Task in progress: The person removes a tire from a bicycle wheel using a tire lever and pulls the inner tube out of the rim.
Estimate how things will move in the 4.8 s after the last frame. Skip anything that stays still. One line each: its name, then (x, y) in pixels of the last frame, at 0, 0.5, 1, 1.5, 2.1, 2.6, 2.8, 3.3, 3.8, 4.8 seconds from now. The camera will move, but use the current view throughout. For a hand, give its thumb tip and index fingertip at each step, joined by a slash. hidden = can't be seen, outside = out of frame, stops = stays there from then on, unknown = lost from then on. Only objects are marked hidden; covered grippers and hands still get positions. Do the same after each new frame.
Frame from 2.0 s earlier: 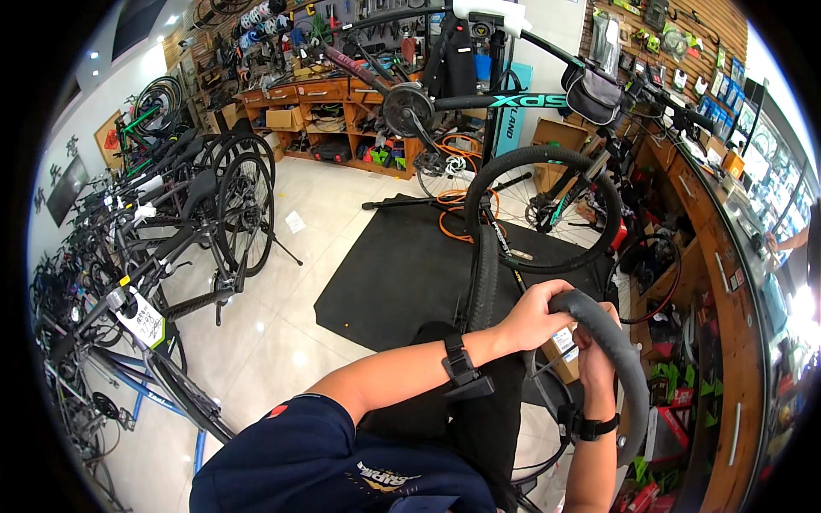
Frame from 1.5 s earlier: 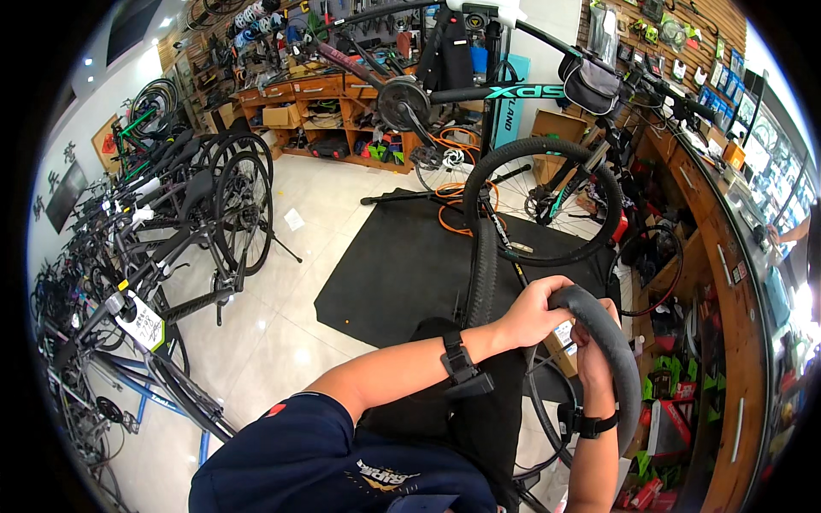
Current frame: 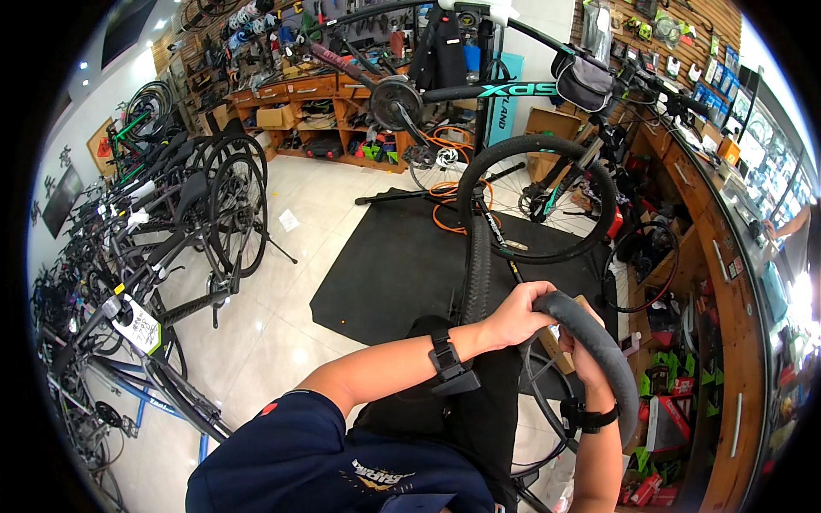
long metal hex key: hidden (543, 370) (544, 377) (545, 381) (547, 386) (545, 384) (543, 384) (538, 387) (540, 391) (549, 397)
left hand: (559, 321)/(562, 307) (554, 313)/(557, 302) (551, 315)/(558, 306) (549, 315)/(557, 305) (552, 319)/(554, 309) (550, 321)/(555, 310) (550, 320)/(553, 312) (546, 318)/(551, 311) (551, 322)/(562, 319) (561, 321)/(561, 329)
right hand: (571, 314)/(564, 323) (562, 313)/(560, 321) (564, 315)/(558, 323) (557, 323)/(556, 323) (558, 320)/(555, 327) (553, 326)/(554, 330) (551, 327)/(552, 329) (551, 328)/(549, 327) (552, 328)/(546, 332) (568, 323)/(556, 338)

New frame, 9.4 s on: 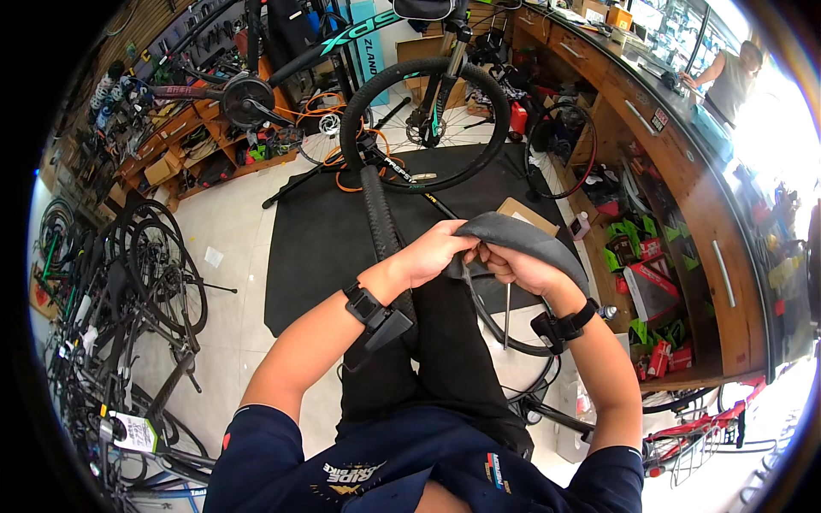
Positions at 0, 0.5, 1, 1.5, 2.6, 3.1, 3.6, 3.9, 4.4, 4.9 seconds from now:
right hand: (486, 238)/(481, 259) (487, 240)/(486, 258) (488, 242)/(489, 259) (487, 242)/(486, 259) (486, 246)/(485, 262) (489, 245)/(492, 260) (497, 242)/(501, 261) (497, 243)/(500, 260) (496, 244)/(500, 261) (493, 236)/(497, 254)

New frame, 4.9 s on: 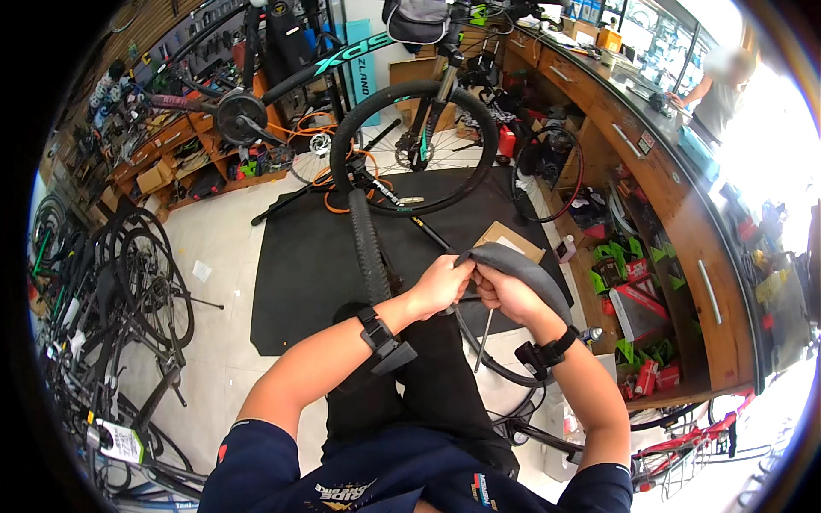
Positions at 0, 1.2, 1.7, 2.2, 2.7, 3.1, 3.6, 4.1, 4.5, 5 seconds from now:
black rubber inner tube: (520, 267) (543, 255) (535, 262) (537, 260) (539, 239) (525, 252) (501, 253) (496, 256) stops
long metal hex key: (485, 335) (518, 326) (511, 339) (508, 338) (549, 324) (542, 336) (531, 328) stops
left hand: (476, 258)/(468, 279) (495, 252)/(496, 266) (492, 258)/(498, 268) (488, 262)/(489, 276) (498, 253)/(500, 263) (492, 252)/(498, 266) (490, 259)/(497, 272) stops
right hand: (478, 263)/(481, 281) (499, 254)/(505, 272) (494, 263)/(494, 280) (492, 261)/(493, 281) (505, 254)/(514, 271) (523, 262)/(521, 281) (516, 248)/(520, 270) (510, 253)/(510, 275) (502, 258)/(500, 277) (508, 252)/(507, 270)

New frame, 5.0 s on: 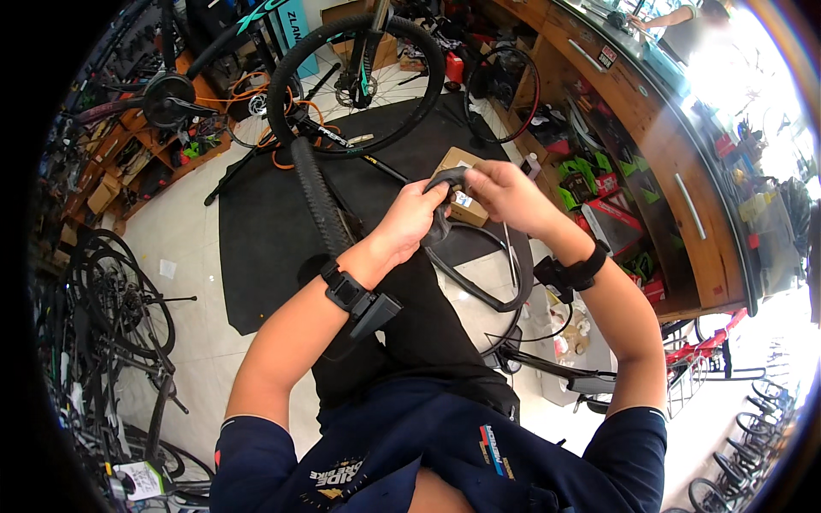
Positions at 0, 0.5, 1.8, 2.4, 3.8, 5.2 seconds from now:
black rubber inner tube: (450, 176) (492, 208) (491, 208) (473, 192) (484, 238) (483, 242)
long metal hex key: (509, 253) (509, 164) (507, 167) (513, 185) (505, 244) (502, 246)
right hand: (468, 169)/(470, 189) (589, 80)/(574, 102) (581, 85)/(563, 105) (569, 92)/(555, 111) (464, 179)/(464, 203) (459, 187)/(458, 209)

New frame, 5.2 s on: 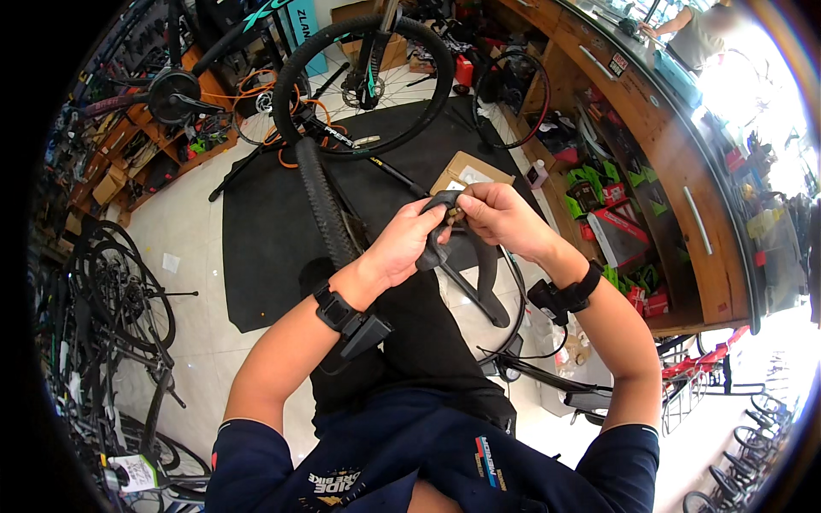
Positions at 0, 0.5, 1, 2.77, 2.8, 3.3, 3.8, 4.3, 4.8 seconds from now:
black rubber inner tube: (485, 254) (473, 247) (467, 216) (414, 235) (416, 236) (417, 238) stops
long metal hex key: (504, 259) hidden hidden (704, 127) stops
left hand: (446, 204)/(460, 211) (435, 201)/(448, 206) (415, 181)/(424, 187) (327, 210)/(322, 206) (327, 209)/(322, 205) (323, 210)/(318, 205) stops
right hand: (462, 197)/(461, 219) (453, 199)/(452, 214) (631, 118)/(626, 125) (698, 133)/(702, 135) (698, 133)/(702, 135) (736, 161)/(752, 174) (732, 154)/(733, 158) stops

